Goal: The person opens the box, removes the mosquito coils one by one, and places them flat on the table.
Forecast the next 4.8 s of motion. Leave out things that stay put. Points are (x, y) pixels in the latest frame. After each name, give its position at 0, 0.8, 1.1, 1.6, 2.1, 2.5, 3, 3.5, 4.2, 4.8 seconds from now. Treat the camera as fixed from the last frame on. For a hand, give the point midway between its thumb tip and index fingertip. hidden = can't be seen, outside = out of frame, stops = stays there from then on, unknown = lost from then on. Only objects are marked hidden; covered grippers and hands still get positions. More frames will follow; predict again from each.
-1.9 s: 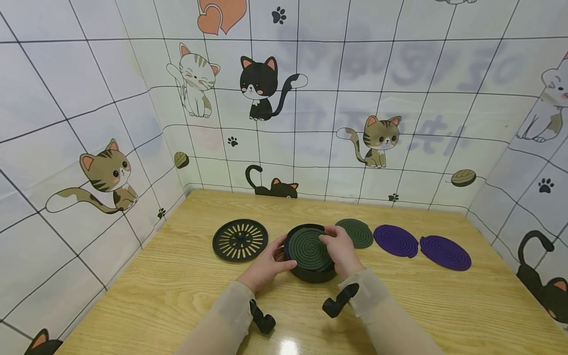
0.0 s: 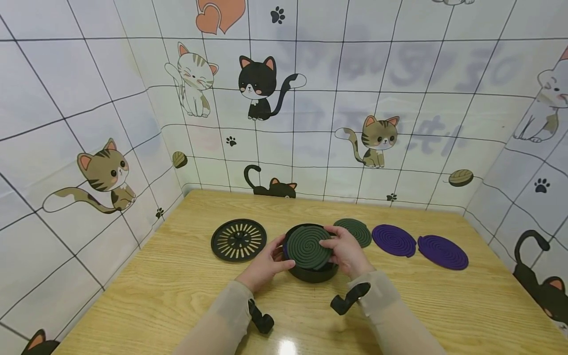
green mosquito coil: (310, 246) (310, 244) (311, 241) (324, 235) (350, 235) (363, 239) (373, 249) (373, 262) (370, 269) (371, 269)
right hand: (326, 234) (326, 233) (329, 231) (343, 228) (369, 229) (382, 233) (391, 243) (388, 253) (387, 261) (390, 258)

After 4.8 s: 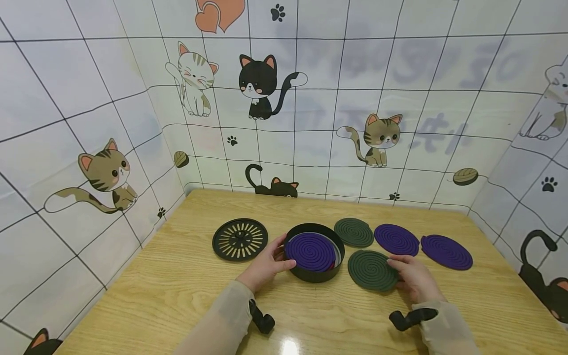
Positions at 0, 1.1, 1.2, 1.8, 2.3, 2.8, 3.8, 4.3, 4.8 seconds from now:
right hand: (393, 258) (400, 260) (401, 260) (403, 254) (351, 228) (325, 226) stops

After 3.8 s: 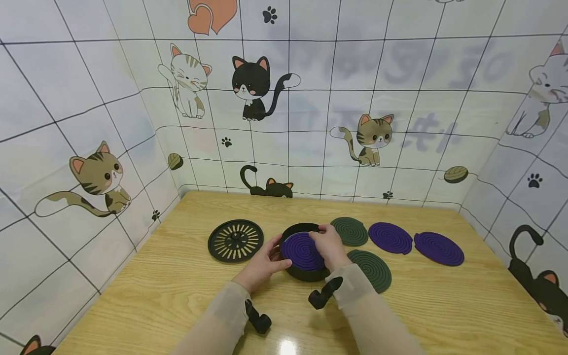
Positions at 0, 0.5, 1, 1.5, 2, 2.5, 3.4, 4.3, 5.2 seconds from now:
purple mosquito coil: (305, 250) (305, 250) (305, 249) (305, 248) (306, 247) (305, 247) (305, 247) (303, 245) (332, 239)
right hand: (318, 229) (318, 230) (319, 227) (320, 230) (320, 232) (320, 231) (319, 234) (318, 232) (349, 228)

